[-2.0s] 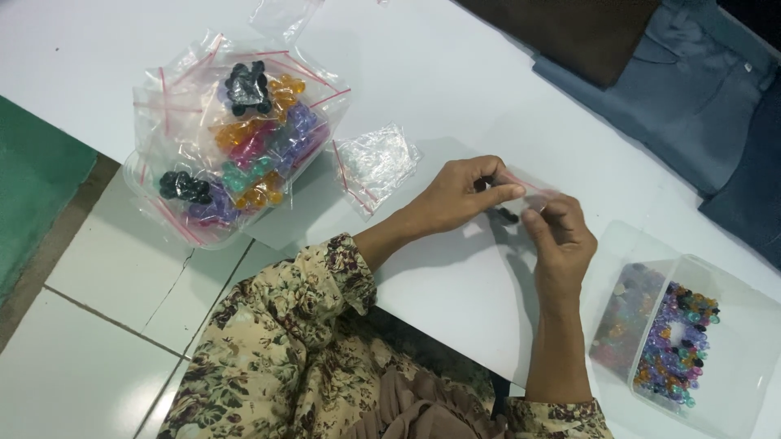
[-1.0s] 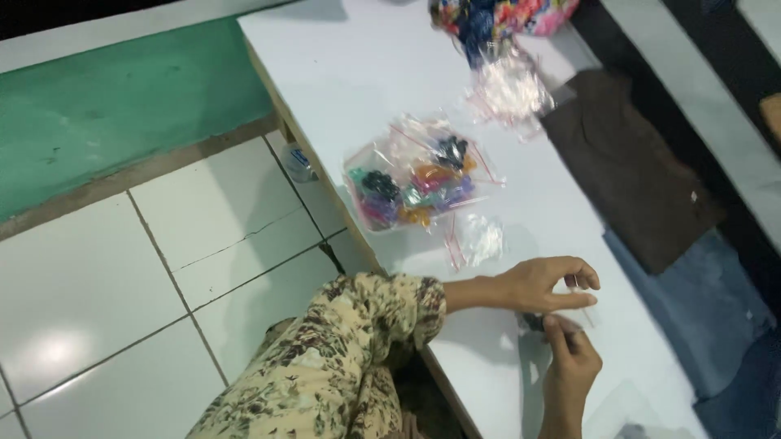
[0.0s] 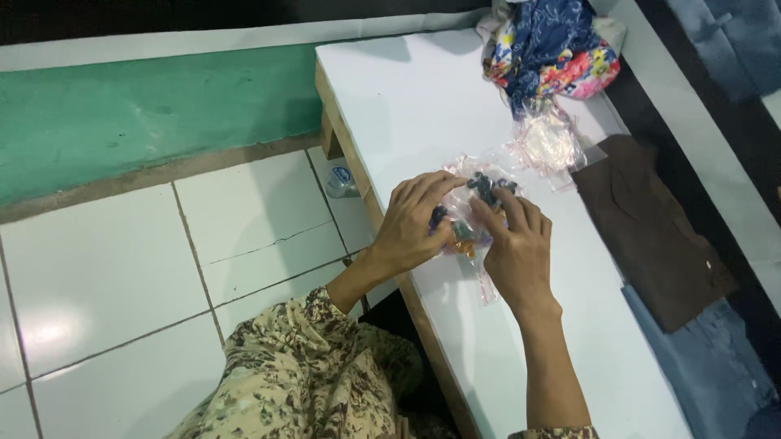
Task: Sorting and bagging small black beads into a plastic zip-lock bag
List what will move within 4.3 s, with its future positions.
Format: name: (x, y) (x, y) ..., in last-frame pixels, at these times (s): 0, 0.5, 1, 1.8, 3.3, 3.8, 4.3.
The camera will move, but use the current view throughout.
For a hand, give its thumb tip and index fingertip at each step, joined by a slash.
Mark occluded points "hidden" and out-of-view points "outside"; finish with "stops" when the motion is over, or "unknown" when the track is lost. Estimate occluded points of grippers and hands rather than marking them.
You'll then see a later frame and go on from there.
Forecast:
black bead: hidden hidden hidden hidden (604, 408) (590, 403) (578, 399)
black bead: hidden hidden hidden hidden (609, 435) (596, 424) (584, 413)
left hand: (451, 222)/(464, 179) (494, 257)/(520, 236) outside outside (600, 410)/(606, 403) (641, 436)/(648, 432) outside
right hand: (501, 225)/(476, 205) (581, 328)/(566, 295) outside outside outside/(624, 435) outside outside

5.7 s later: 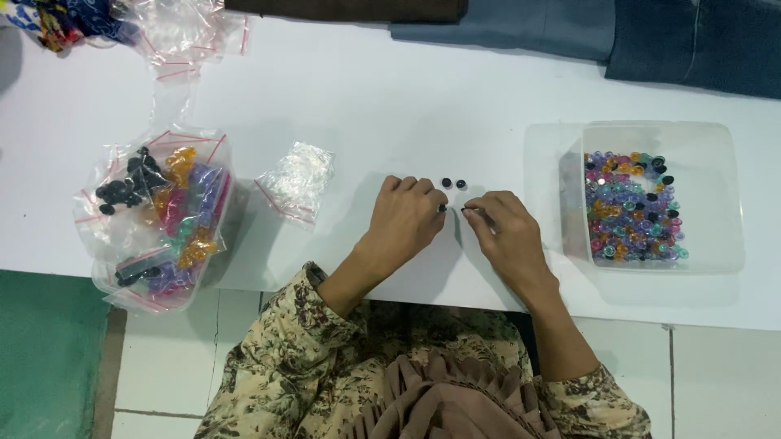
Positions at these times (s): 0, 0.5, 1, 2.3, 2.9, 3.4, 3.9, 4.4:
black bead: hidden hidden hidden (504, 157) (467, 163) (440, 168) stops
black bead: hidden hidden hidden (583, 188) (467, 174) stops
left hand: (439, 215)/(442, 201) (521, 200)/(528, 189) (618, 166)/(615, 174) (497, 165)/(499, 156) (447, 156)/(451, 143) (606, 182)/(622, 186) (646, 182)/(649, 194) (651, 169)/(645, 163)
right hand: (470, 210)/(469, 204) (587, 201)/(589, 196) (646, 211)/(646, 200) (587, 190)/(577, 181) (502, 172)/(488, 157) (702, 196)/(690, 191) (704, 223)/(691, 229) (669, 203)/(679, 200)

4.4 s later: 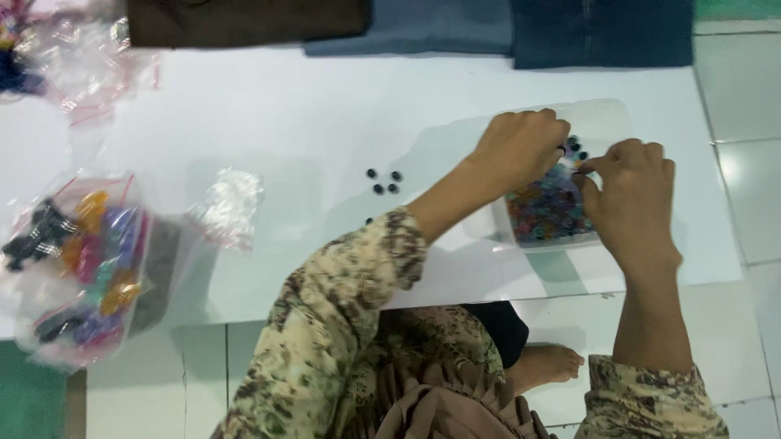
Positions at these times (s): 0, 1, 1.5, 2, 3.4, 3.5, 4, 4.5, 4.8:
black bead: (561, 151) (425, 193) (363, 211) stops
black bead: (578, 172) (457, 193) (399, 204) stops
black bead: hidden hidden hidden hidden (569, 163) (553, 165) (392, 177) (374, 156) (364, 143)
left hand: (556, 148)/(551, 143) (441, 196)/(445, 183) (546, 194)/(545, 195) (530, 197)/(528, 201) (513, 163)/(520, 159) (499, 171)/(494, 172) (353, 182)/(351, 178) (375, 172)/(375, 165) (500, 175)/(502, 166)
right hand: (581, 177)/(589, 173) (479, 207)/(472, 198) (575, 196)/(570, 195) (575, 172)/(578, 165) (568, 169)/(570, 164) (554, 172)/(556, 161) (389, 179)/(389, 170) (413, 176)/(411, 170) (551, 171)/(549, 163)

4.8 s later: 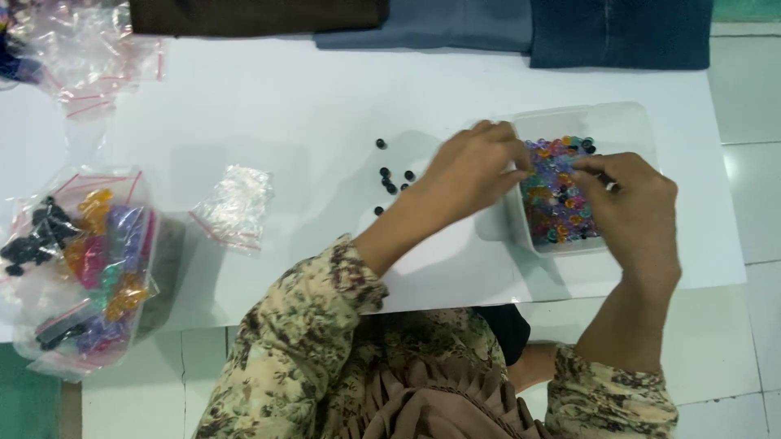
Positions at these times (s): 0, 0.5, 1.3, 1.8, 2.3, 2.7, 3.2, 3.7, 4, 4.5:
small clear zip bag with red seal: hidden hidden hidden hidden hidden hidden hidden (231, 228) (224, 223) (300, 194)
black bead: hidden hidden hidden hidden (481, 140) (371, 167) (367, 174) (363, 181) stops
black bead: hidden hidden hidden hidden (564, 179) (401, 178) (391, 186) (382, 194) (382, 194) hidden
left hand: (525, 176)/(527, 166) (566, 175)/(566, 175) (559, 167)/(556, 172) (554, 156)/(559, 159) (475, 148)/(474, 137) (371, 175)/(365, 165) (321, 199)/(317, 186) (264, 282)/(253, 276) (268, 277)/(258, 271) (253, 262)/(221, 240)
right hand: (578, 173)/(575, 164) (598, 203)/(602, 190) (581, 207)/(588, 197) (585, 198)/(588, 191) (564, 178)/(571, 177) (405, 180)/(409, 170) (335, 177)/(338, 169) (233, 242)/(213, 223) (220, 222)/(219, 218) (317, 191)/(311, 190)

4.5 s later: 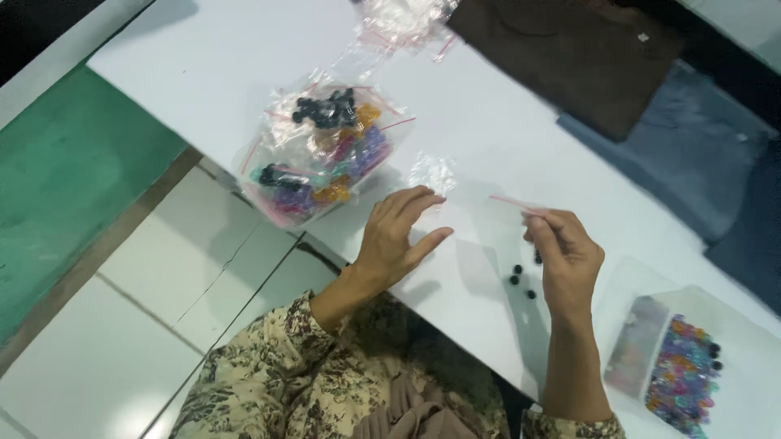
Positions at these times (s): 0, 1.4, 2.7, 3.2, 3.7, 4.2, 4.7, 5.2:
small clear zip bag with red seal: (517, 212) (566, 209) (555, 205) (556, 211) (558, 189) (557, 188) (561, 219) (556, 175)
black bead: (535, 234) (535, 234) (535, 234) (535, 234) (535, 234) (551, 229) (582, 219) hidden
left hand: (448, 232)/(443, 200) (562, 212)/(552, 209) (557, 230)/(572, 189) (556, 233)/(572, 195) (566, 213)/(573, 171) (567, 212)/(572, 172) (566, 245)/(582, 202) (570, 197)/(573, 158)
right hand: (536, 219)/(528, 215) (559, 220)/(574, 211) (554, 219)/(555, 218) (581, 219)/(583, 205) (559, 225)/(561, 220) (554, 227)/(557, 223) (583, 220)/(588, 213) (555, 231)/(563, 231)

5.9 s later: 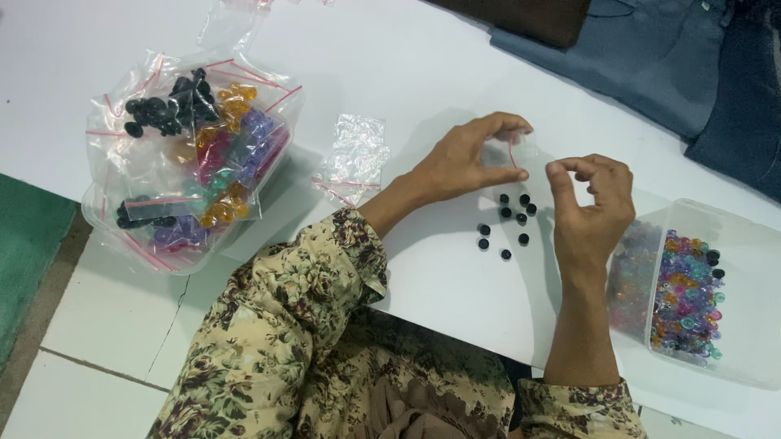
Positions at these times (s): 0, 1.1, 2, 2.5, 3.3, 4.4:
small clear zip bag with red seal: (510, 152) (500, 120) (505, 124) (511, 149) (501, 118) (508, 134)
left hand: (526, 177)/(529, 124) (523, 145)/(519, 102) (526, 150)/(523, 101) (528, 177)/(528, 122) (520, 141)/(518, 102) (525, 163)/(528, 116)
right hand: (553, 159)/(560, 165) (510, 200)/(499, 193) (519, 195)/(525, 184) (540, 173)/(546, 164) (525, 206)/(523, 195) (523, 205)/(527, 188)

